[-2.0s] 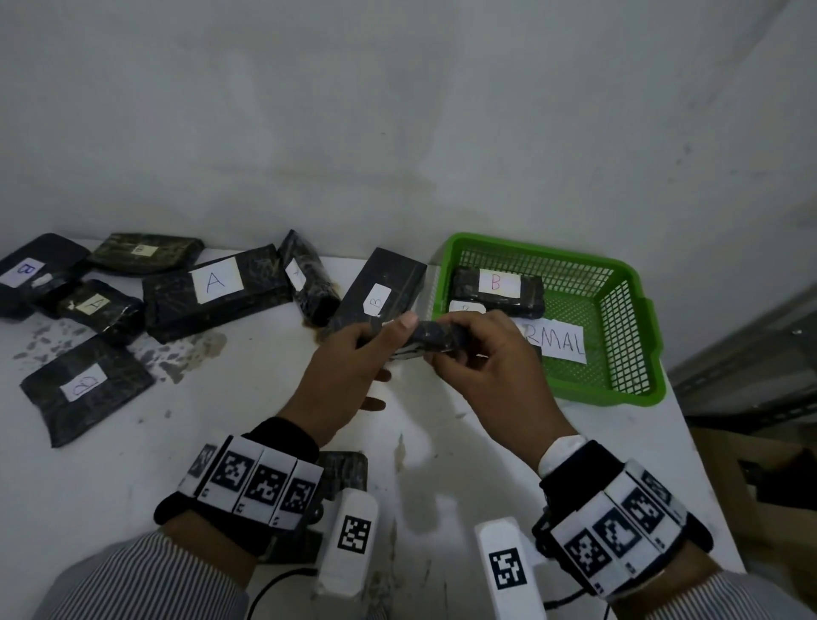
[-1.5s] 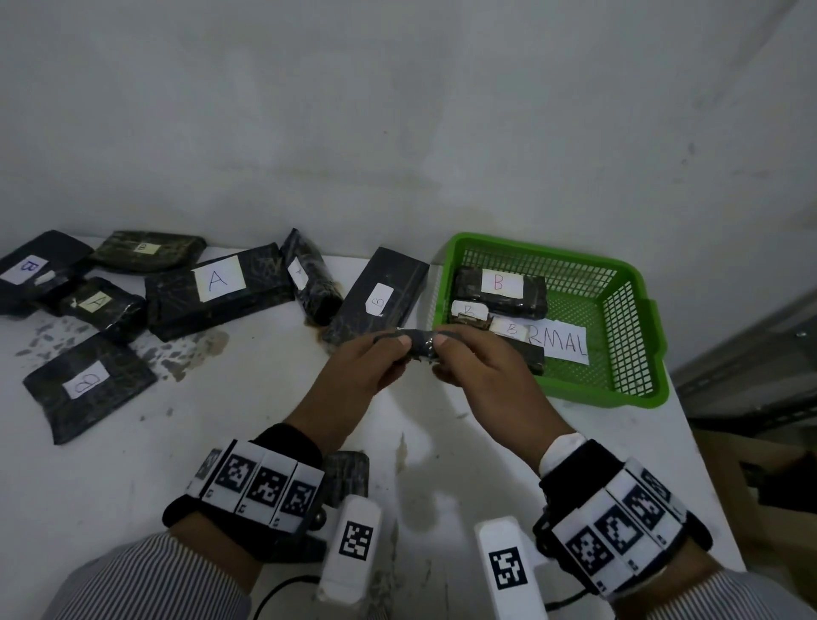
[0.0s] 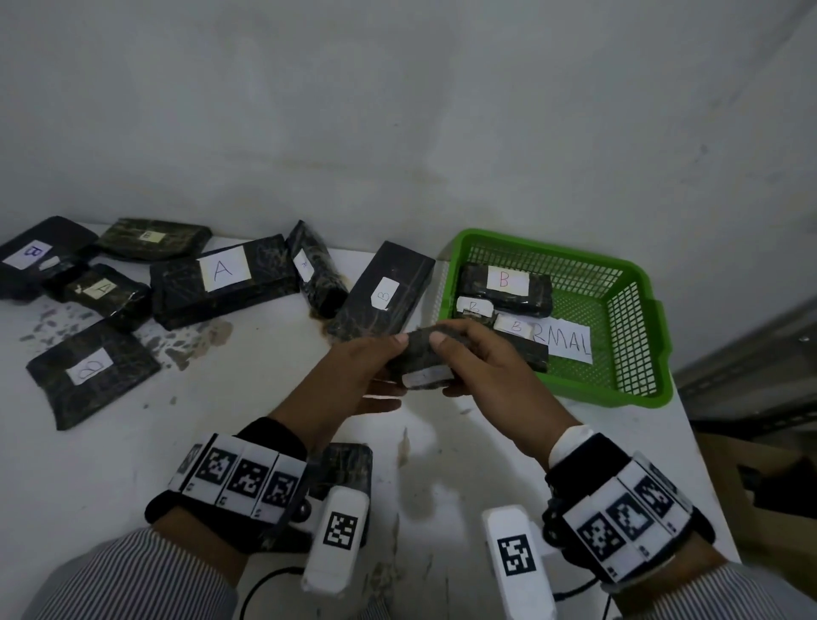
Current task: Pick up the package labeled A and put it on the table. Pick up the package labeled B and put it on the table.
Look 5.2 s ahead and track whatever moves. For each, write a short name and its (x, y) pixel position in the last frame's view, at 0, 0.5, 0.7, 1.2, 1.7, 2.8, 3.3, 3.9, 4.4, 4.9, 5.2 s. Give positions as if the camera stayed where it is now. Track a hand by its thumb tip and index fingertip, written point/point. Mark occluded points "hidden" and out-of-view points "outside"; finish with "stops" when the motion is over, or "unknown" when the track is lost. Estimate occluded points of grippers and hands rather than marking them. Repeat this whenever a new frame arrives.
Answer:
small flat black package with red A label: (428, 358) (361, 402) (335, 407) (184, 455) (143, 517) (134, 529) stops
flat black wrapped package with red B label: (92, 371) (92, 371) (92, 371) (92, 371) (92, 371) (74, 410) (156, 370) (258, 349) (226, 332) (246, 318) (251, 318)
left hand: (404, 330)/(413, 352) (328, 368)/(360, 388) (319, 396)/(332, 409) (182, 442)/(188, 439) (141, 500)/(121, 493) (35, 398)/(45, 398) (105, 309)/(121, 313) (236, 321)/(250, 310) (207, 313)/(222, 304) (212, 328)/(225, 310) (223, 340)/(232, 312)
right hand: (435, 330)/(426, 330) (360, 441)/(369, 351) (336, 453)/(360, 355) (196, 497)/(228, 416) (174, 537)/(201, 470) (114, 399)/(140, 395) (182, 299)/(201, 328) (263, 314)/(277, 306) (251, 324)/(250, 315) (262, 316)/(274, 302) (264, 316)/(280, 305)

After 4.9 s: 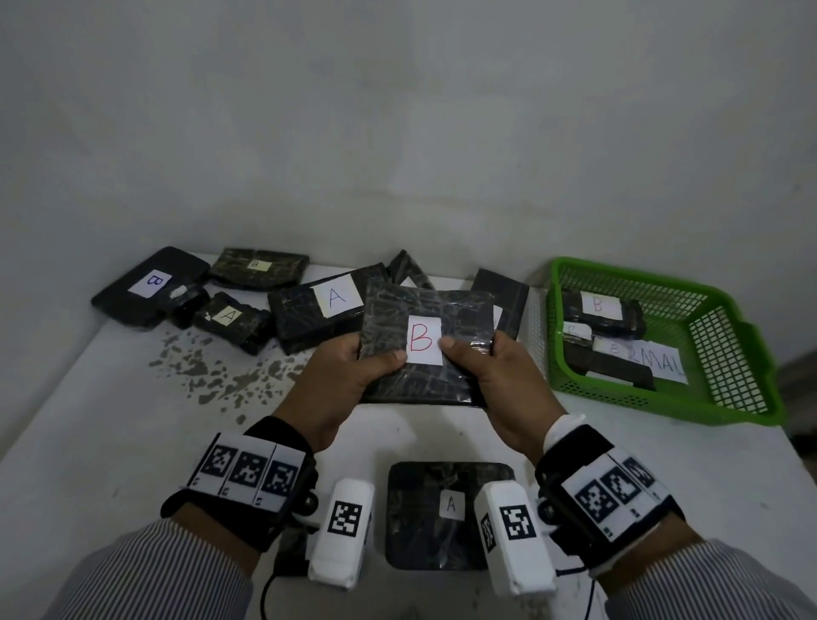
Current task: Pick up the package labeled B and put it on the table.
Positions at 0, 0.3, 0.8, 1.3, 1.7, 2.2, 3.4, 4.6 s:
flat black wrapped package with red B label: (425, 344) (429, 344) (430, 340) (427, 347) (438, 348) (435, 338) (448, 331) (443, 332)
left hand: (402, 354)/(405, 337) (415, 365)/(411, 339) (417, 355)/(412, 333) (412, 363)/(410, 343) (439, 390)/(406, 320) (419, 331)/(411, 337) (428, 320)/(413, 319) (422, 337)/(401, 298)
right hand: (444, 342)/(443, 329) (443, 342)/(445, 331) (436, 355)/(455, 330) (459, 338)/(453, 342) (476, 344)/(477, 332) (462, 323)/(459, 346) (477, 324)/(474, 320) (482, 311)/(478, 302)

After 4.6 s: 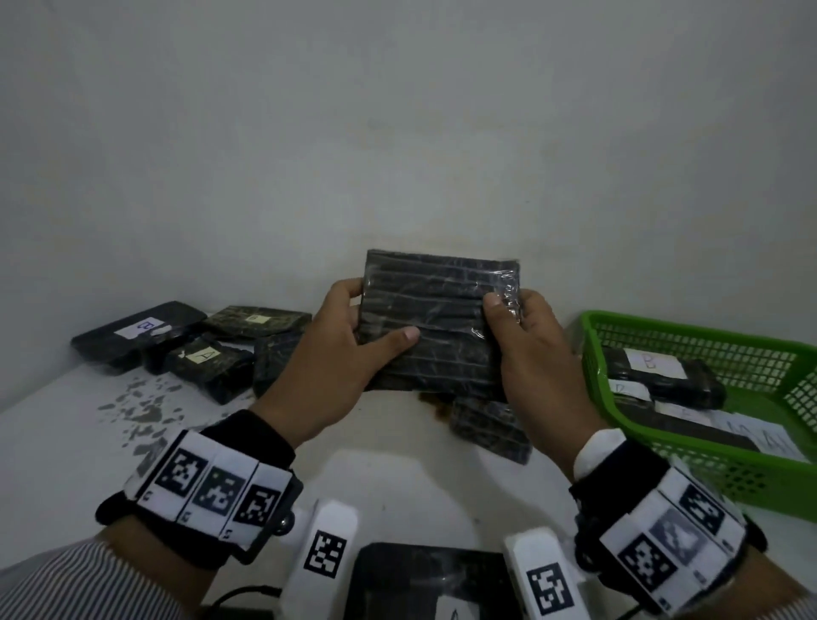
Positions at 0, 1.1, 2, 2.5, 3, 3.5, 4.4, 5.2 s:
flat black wrapped package with red B label: (438, 322) (422, 316) (402, 308) (388, 341) (402, 361) (386, 342) (559, 501) outside
left hand: (409, 325)/(387, 285) (347, 303)/(367, 345) (394, 345)/(433, 374) (304, 348)/(350, 353) (268, 336)/(354, 405) (288, 404)/(308, 384) (483, 545)/(468, 506) outside
right hand: (488, 292)/(483, 288) (461, 364)/(453, 335) (389, 444)/(406, 380) (460, 409)/(440, 347) (455, 360)/(451, 360) (380, 461)/(400, 428) (634, 525)/(619, 494) outside

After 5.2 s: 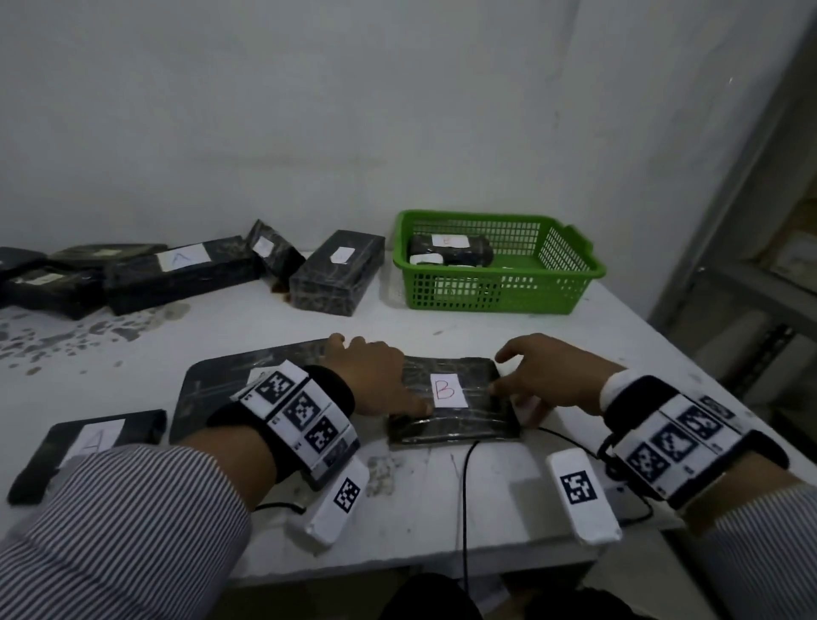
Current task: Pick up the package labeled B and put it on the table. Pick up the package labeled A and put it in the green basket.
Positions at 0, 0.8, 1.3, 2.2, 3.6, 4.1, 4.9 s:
flat black wrapped package with red B label: (451, 399) (397, 407) stops
crumpled black package with yellow A label: (54, 290) (54, 290) (54, 290) (54, 288) (254, 241) (251, 265) (219, 274)
left hand: (431, 408)/(388, 385) (369, 341)/(358, 337) (54, 314)/(58, 321) (4, 333)/outside (216, 244)/(220, 227) (211, 253)/(224, 257) (174, 244)/(199, 259)
right hand: (494, 395)/(501, 365) (369, 364)/(402, 365) (124, 257)/(159, 283) (43, 306)/(83, 283) (270, 238)/(276, 224) (252, 259)/(259, 243) (211, 271)/(247, 247)

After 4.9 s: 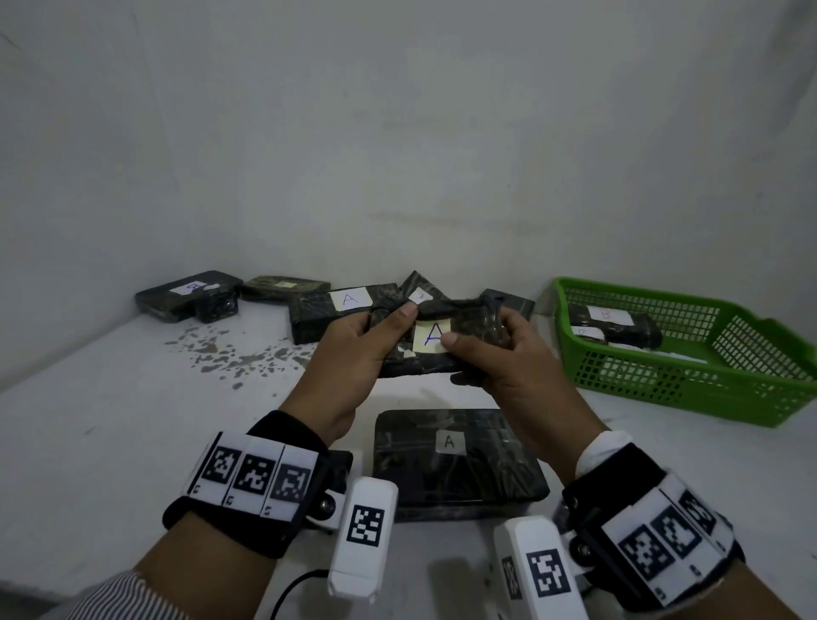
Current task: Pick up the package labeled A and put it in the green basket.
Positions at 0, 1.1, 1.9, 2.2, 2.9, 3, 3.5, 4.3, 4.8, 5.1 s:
crumpled black package with yellow A label: (435, 336) (443, 349) (445, 350) (440, 353) (470, 356) (471, 356) (474, 366) (469, 352) (452, 339) (450, 332)
left hand: (412, 307)/(421, 319) (426, 323)/(427, 313) (423, 349)/(429, 306) (416, 334)/(415, 329) (432, 331)/(445, 334) (427, 328)/(448, 340) (438, 329)/(462, 347) (459, 343)/(459, 357) (455, 352)/(458, 339) (396, 316)/(430, 325)
right hand: (442, 336)/(461, 313) (467, 319)/(449, 327) (457, 359)/(465, 338) (448, 366)/(458, 328) (478, 368)/(488, 338) (478, 367)/(489, 336) (482, 351)/(484, 337) (458, 387)/(471, 301) (492, 333)/(486, 317) (469, 359)/(481, 314)

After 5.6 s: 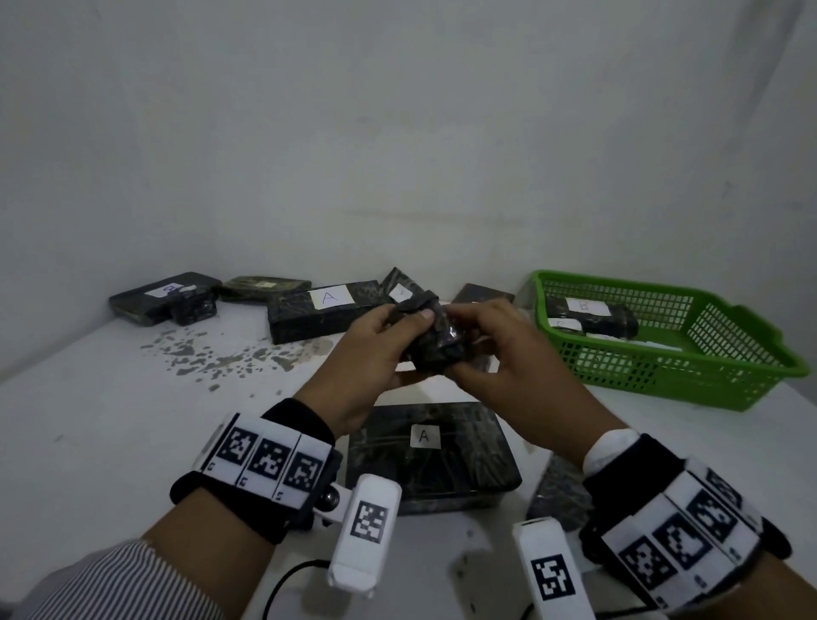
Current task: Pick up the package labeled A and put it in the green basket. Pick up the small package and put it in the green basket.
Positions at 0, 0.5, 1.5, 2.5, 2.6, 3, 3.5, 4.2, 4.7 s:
crumpled black package with yellow A label: (430, 334) (463, 310) (660, 296) (690, 338) (690, 338) (690, 338) hidden hidden hidden
tiny black package with small white label: (193, 304) (193, 304) (193, 304) (193, 304) (193, 304) (193, 304) (193, 304) (194, 303) (214, 257)
left hand: (426, 309)/(433, 312) (456, 368)/(442, 302) (605, 279)/(594, 292) (595, 302)/(594, 308) (575, 295)/(579, 298) (376, 268)/(377, 281) (172, 307)/(170, 322) (173, 296)/(173, 296) (194, 249)/(213, 261)
right hand: (446, 365)/(444, 302) (472, 319)/(472, 307) (680, 317)/(673, 295) (651, 300)/(644, 295) (620, 288)/(614, 286) (452, 260)/(449, 280) (224, 291)/(244, 316) (197, 295)/(204, 297) (226, 249)/(227, 245)

